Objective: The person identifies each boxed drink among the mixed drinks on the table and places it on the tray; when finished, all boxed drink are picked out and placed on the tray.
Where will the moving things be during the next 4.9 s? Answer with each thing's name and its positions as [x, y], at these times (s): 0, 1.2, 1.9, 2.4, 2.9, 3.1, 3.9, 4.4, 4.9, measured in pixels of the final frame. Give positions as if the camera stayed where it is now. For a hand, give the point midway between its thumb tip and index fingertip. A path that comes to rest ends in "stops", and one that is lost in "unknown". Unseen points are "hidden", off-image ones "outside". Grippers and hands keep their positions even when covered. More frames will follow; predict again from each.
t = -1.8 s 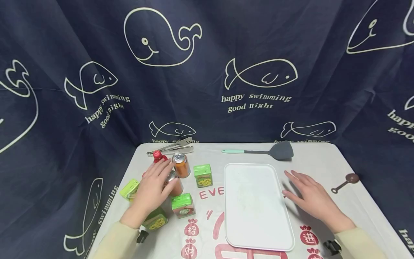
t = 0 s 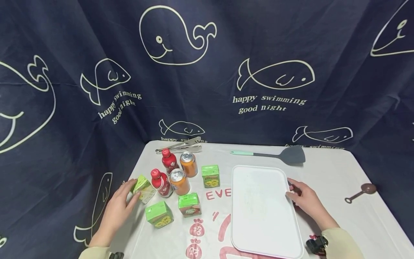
yellow-green and white drink carton: [144, 189] [144, 188] [143, 189] [139, 190] [137, 189] [138, 189] [156, 184] [176, 178] [195, 174]
left hand: [141, 188] [141, 188] [138, 189] [132, 190] [127, 190] [127, 189] [147, 182] [168, 176] [188, 171]

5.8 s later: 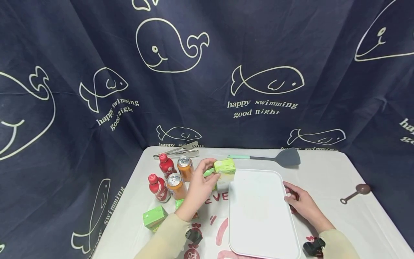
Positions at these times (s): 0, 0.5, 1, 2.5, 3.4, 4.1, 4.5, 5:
yellow-green and white drink carton: [225, 170] [241, 172] [257, 176] [269, 179] stops
left hand: [222, 168] [239, 169] [255, 171] [268, 174] [262, 173] [231, 180] [208, 187] [180, 199]

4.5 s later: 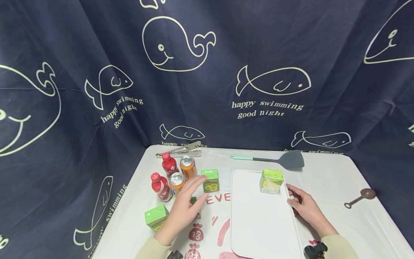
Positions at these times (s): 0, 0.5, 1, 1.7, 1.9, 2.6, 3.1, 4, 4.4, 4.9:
green drink carton with lemon print: [157, 217] [157, 217] [157, 217] [157, 217] [159, 219] [159, 219] [159, 218] [166, 215] [178, 212] [202, 204]
left hand: [211, 187] [183, 198] [168, 207] [156, 217] [155, 218] [154, 220] [154, 220] [159, 212] [171, 209] [196, 201]

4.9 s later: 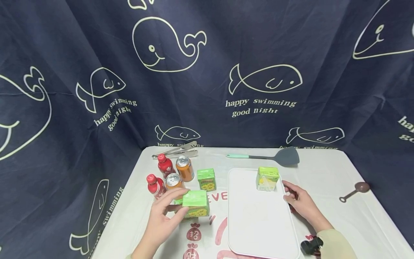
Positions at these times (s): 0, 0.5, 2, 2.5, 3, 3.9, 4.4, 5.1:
green drink carton with lemon print: [196, 204] [217, 198] [269, 200] [275, 203] stops
left hand: [192, 200] [213, 194] [269, 195] [274, 197] [274, 197] [271, 195] [245, 191] [210, 197]

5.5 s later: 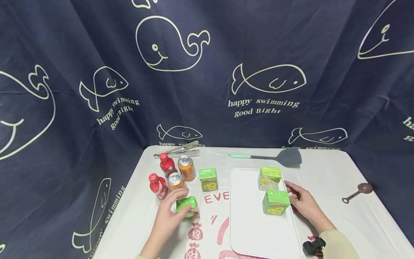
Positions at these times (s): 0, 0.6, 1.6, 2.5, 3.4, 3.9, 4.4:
green and brown drink carton: [188, 208] [188, 208] [188, 208] [210, 198] [237, 185] [244, 180] [245, 179]
left hand: [194, 200] [186, 207] [187, 206] [209, 196] [237, 180] [244, 175] [246, 173]

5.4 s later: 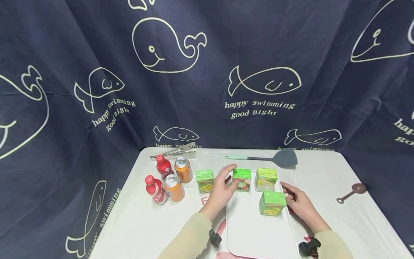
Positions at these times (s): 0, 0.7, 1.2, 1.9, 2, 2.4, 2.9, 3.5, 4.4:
green drink carton with lemon print: [205, 181] [205, 181] [205, 181] [205, 181] [205, 181] [205, 181] [205, 181] [206, 182] [228, 191]
left hand: [242, 173] [215, 171] [208, 176] [205, 178] [205, 178] [205, 178] [205, 178] [205, 179] [228, 186]

